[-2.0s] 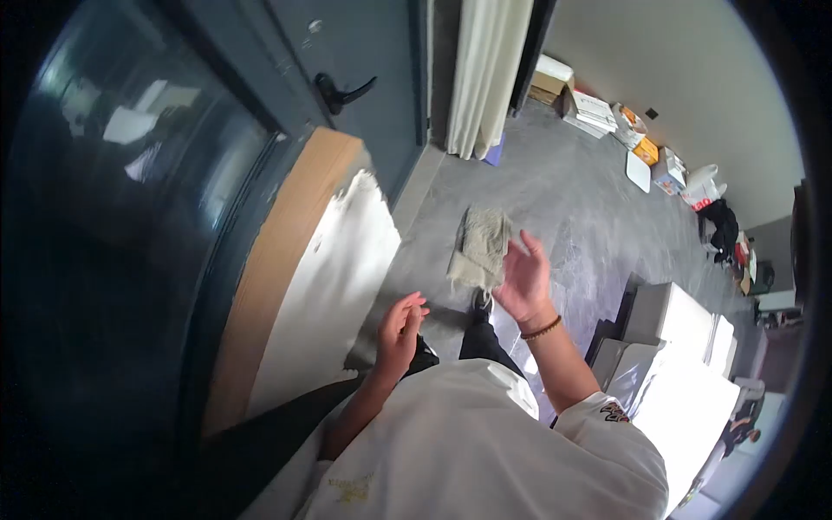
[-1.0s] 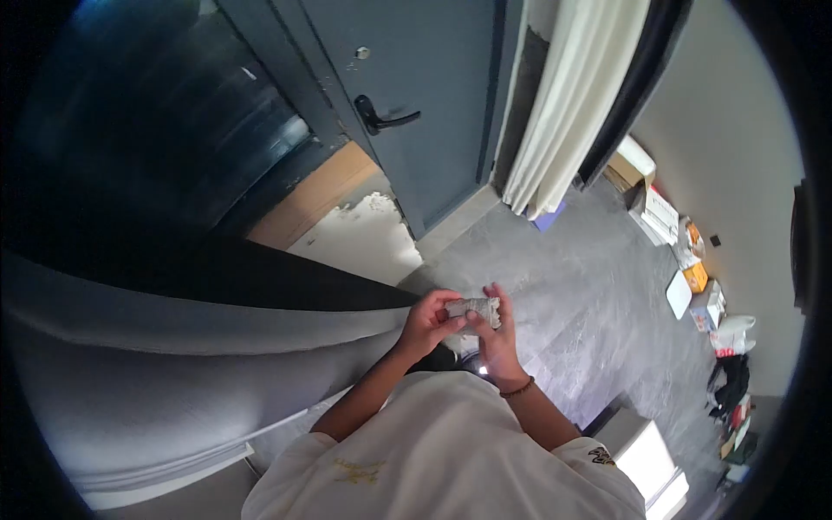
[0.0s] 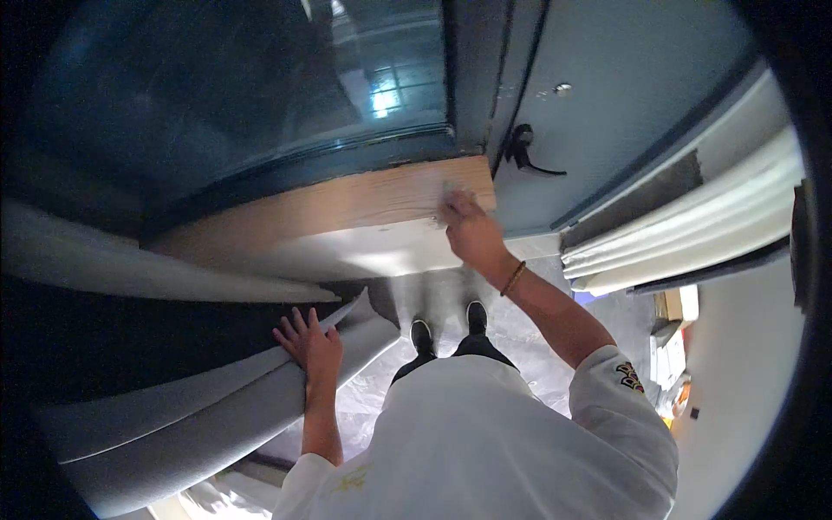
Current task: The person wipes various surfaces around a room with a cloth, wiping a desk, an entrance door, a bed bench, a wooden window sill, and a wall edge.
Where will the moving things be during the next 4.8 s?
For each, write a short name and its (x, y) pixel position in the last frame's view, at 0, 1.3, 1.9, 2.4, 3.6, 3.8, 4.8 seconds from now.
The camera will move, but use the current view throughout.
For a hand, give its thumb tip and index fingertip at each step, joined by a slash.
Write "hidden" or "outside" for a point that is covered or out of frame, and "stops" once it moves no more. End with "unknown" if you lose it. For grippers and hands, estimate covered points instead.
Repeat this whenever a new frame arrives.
gray-beige cloth: (451, 203) (232, 238) (200, 249) (190, 248) (185, 239) (203, 235) (439, 177)
gray curtain with black lining: (195, 377) (143, 414) (127, 378) (141, 400) (147, 401) (147, 388) (149, 332)
white sheer curtain: (156, 270) (156, 270) (156, 270) (102, 256) (119, 290) (122, 273) (123, 254)
left hand: (328, 326)/(306, 307) (239, 372)/(216, 362) (216, 294)/(199, 287) (198, 289)/(179, 282) (205, 336)/(187, 343) (204, 328)/(182, 331) (286, 310)/(279, 296)
right hand: (451, 222)/(446, 200) (235, 254)/(233, 249) (196, 267)/(195, 262) (192, 261)/(191, 259) (186, 250)/(187, 247) (203, 247)/(202, 242) (437, 185)/(441, 171)

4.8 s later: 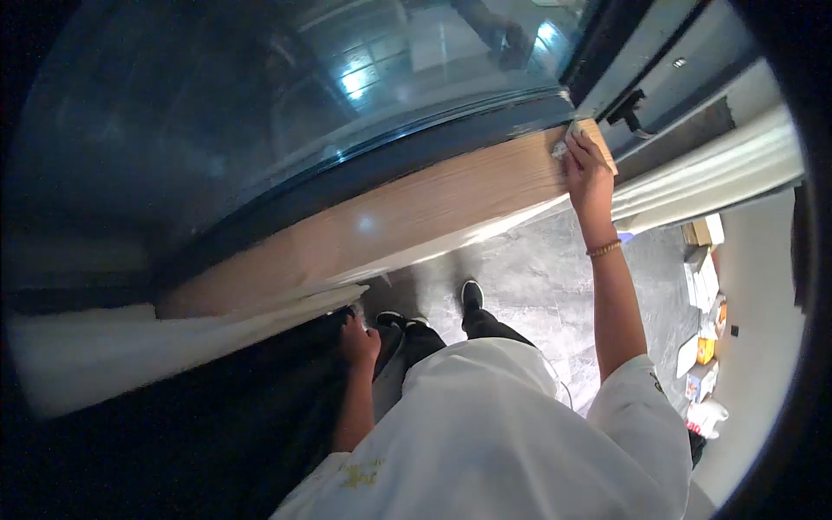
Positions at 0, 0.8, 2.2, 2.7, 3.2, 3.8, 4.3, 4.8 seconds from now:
gray-beige cloth: (567, 143) (599, 150) (609, 159) (611, 165) (641, 204) (587, 371) (661, 385) (618, 402)
gray curtain with black lining: (221, 422) (261, 341) (333, 461) stops
left hand: (365, 327)/(350, 313) (368, 334)/(369, 325) (418, 317)/(419, 311) (421, 316)/(420, 310) (422, 309)/(422, 305) (489, 276)/(486, 273) (638, 274)/(639, 271) (707, 320)/(708, 323)
right hand: (566, 152)/(567, 137) (589, 161)/(592, 149) (609, 171)/(608, 160) (602, 180)/(603, 170) (655, 206)/(646, 192) (587, 365)/(588, 367) (668, 379)/(663, 380) (625, 396)/(619, 397)

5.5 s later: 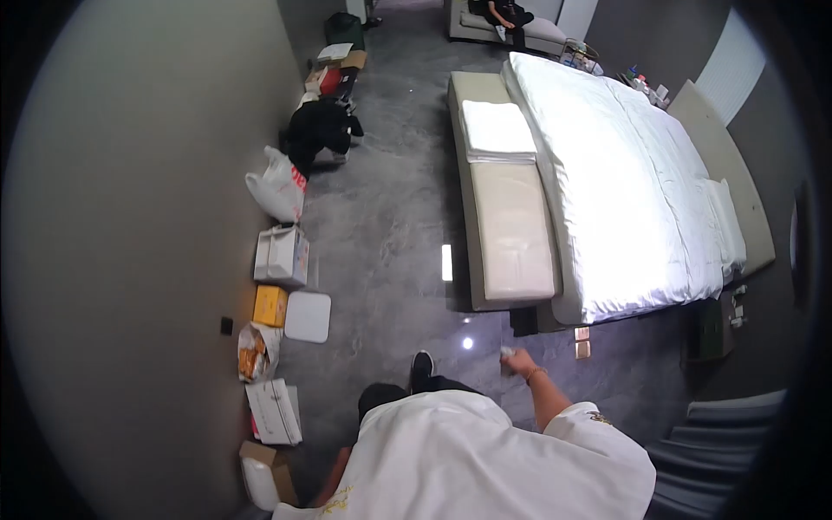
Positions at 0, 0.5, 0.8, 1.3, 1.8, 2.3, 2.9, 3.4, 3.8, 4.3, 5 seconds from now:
gray-beige cloth: (507, 359) (498, 304) (498, 292) (467, 95) (419, 34) (416, 16) (418, 3) outside (426, 0) outside outside
left hand: (357, 446)/(358, 447) (336, 314)/(335, 316) (321, 211)/(321, 213) (389, 104)/(393, 103) (414, 33)/(415, 34) (415, 13)/(417, 17) (412, 6)/(416, 6) outside/(418, 2) (426, 1)/(427, 4) (424, 1)/(423, 3) outside
right hand: (500, 355)/(502, 355) (491, 297)/(493, 302) (497, 282)/(500, 288) (467, 89)/(468, 94) (423, 30)/(420, 33) (415, 15)/(416, 16) outside outside outside outside outside

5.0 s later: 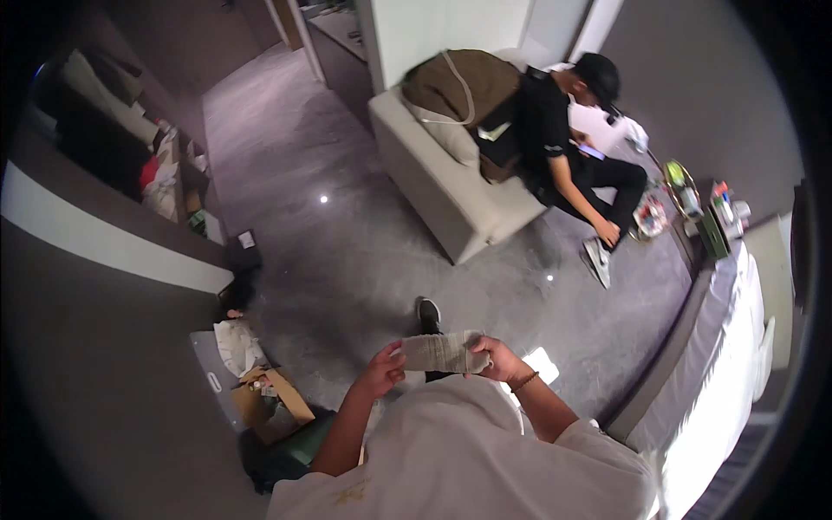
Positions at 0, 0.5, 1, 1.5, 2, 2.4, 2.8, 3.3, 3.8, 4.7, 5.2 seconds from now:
gray-beige cloth: (442, 352) (343, 209) (260, 129) (236, 80) (224, 55) (228, 32) (243, 15) outside outside outside outside
left hand: (400, 356)/(404, 343) (323, 241)/(333, 239) (253, 148)/(261, 148) (227, 94)/(226, 97) (216, 62)/(217, 64) (219, 39)/(218, 40) (238, 20)/(238, 22) outside outside (256, 42)/(258, 45) (256, 44)/(256, 46)
right hand: (473, 343)/(455, 343) (341, 176)/(325, 185) (263, 101)/(252, 113) (241, 62)/(237, 69) (231, 45)/(229, 48) (233, 28)/(233, 31) (247, 7)/(246, 10) outside/(276, 1) outside outside outside

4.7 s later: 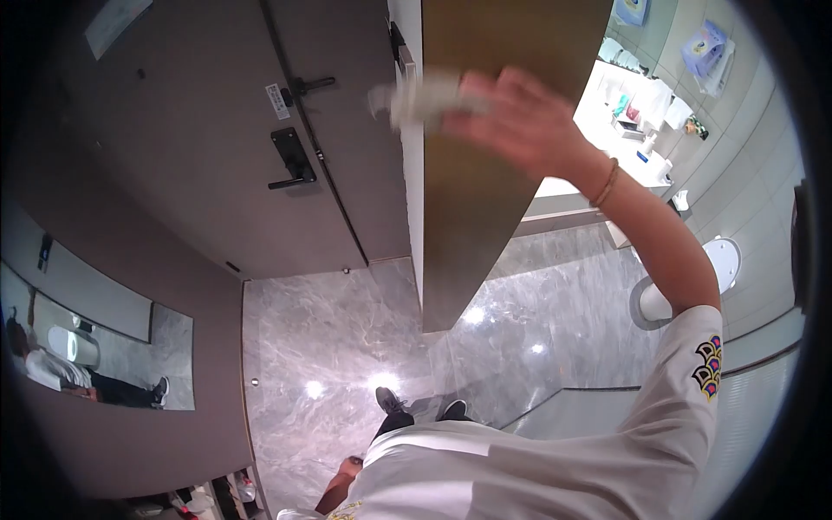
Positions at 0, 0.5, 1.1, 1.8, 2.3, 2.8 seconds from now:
gray-beige cloth: (422, 100) (415, 120) (431, 196) (441, 248) (349, 376) (318, 376)
left hand: (361, 458)/(363, 458) (359, 445)/(358, 441) (367, 448)/(368, 447) (348, 455)/(350, 451) (349, 401)/(334, 361) (324, 378)/(322, 364)
right hand: (499, 113)/(458, 100) (478, 123)/(437, 121) outside (479, 245)/(457, 246) (365, 361)/(358, 361) (304, 369)/(303, 371)

